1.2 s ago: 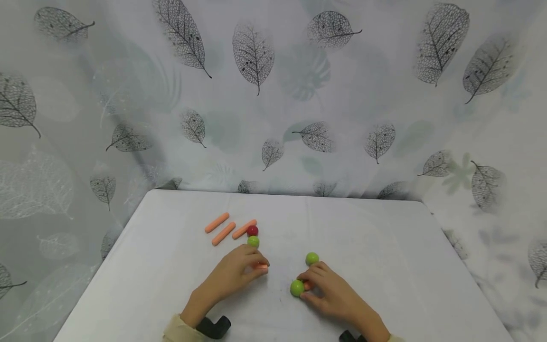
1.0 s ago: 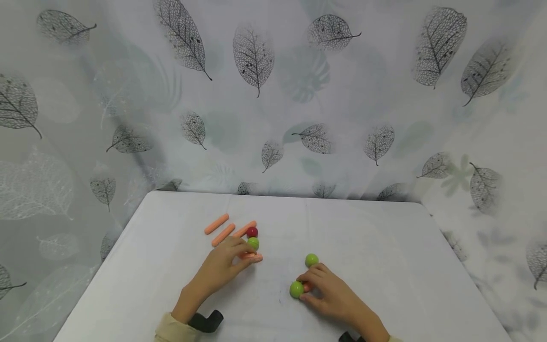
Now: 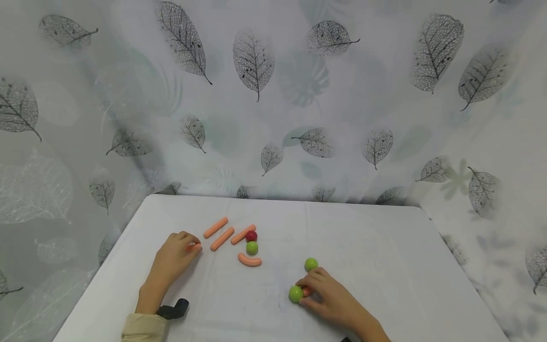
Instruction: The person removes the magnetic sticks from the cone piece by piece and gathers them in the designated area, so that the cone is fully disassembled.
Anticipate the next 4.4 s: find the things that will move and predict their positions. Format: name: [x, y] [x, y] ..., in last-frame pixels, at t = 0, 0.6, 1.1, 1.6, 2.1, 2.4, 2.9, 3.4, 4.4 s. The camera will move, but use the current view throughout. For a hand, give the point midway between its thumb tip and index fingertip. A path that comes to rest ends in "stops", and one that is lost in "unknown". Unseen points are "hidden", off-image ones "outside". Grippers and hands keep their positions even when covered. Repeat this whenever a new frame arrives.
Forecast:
green magnetic ball: [311, 264] [311, 264] [305, 268] [302, 267] [288, 275] [286, 273] [285, 269] [284, 270] [282, 274]
green magnetic ball: [296, 294] [296, 294] [294, 301] [294, 301] [302, 306] [308, 298] [313, 285] [308, 294] [305, 300]
curved peach magnetic stick: [306, 292] [307, 291] [303, 296] [301, 288] [299, 281] [298, 277] stops
left hand: [202, 246] [200, 249] [201, 251] [201, 245] [232, 249] [263, 266] [285, 271] [292, 268] [292, 276]
right hand: [300, 295] [300, 295] [297, 299] [295, 303] [297, 311] [302, 296] [303, 276] [294, 269] [294, 273]

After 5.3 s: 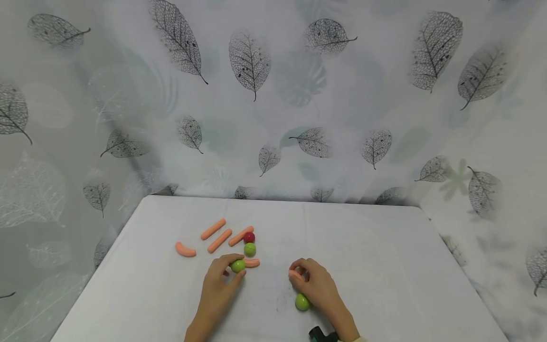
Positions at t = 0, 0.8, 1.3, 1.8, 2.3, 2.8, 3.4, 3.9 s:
green magnetic ball: [238, 266] [215, 262] [217, 263] [219, 263] stops
green magnetic ball: [303, 301] [300, 299] [294, 294] [290, 289] [287, 288] [286, 292] [282, 294] [276, 293]
curved peach magnetic stick: [297, 276] [298, 274] [301, 276] [302, 277] [302, 281] [301, 283] [295, 289] [291, 291]
left hand: [246, 266] [223, 261] [223, 262] [224, 262] [224, 256] [239, 264] [276, 287] [281, 293]
right hand: [292, 274] [294, 271] [299, 266] [302, 266] [303, 267] [301, 280] [292, 294] [289, 295]

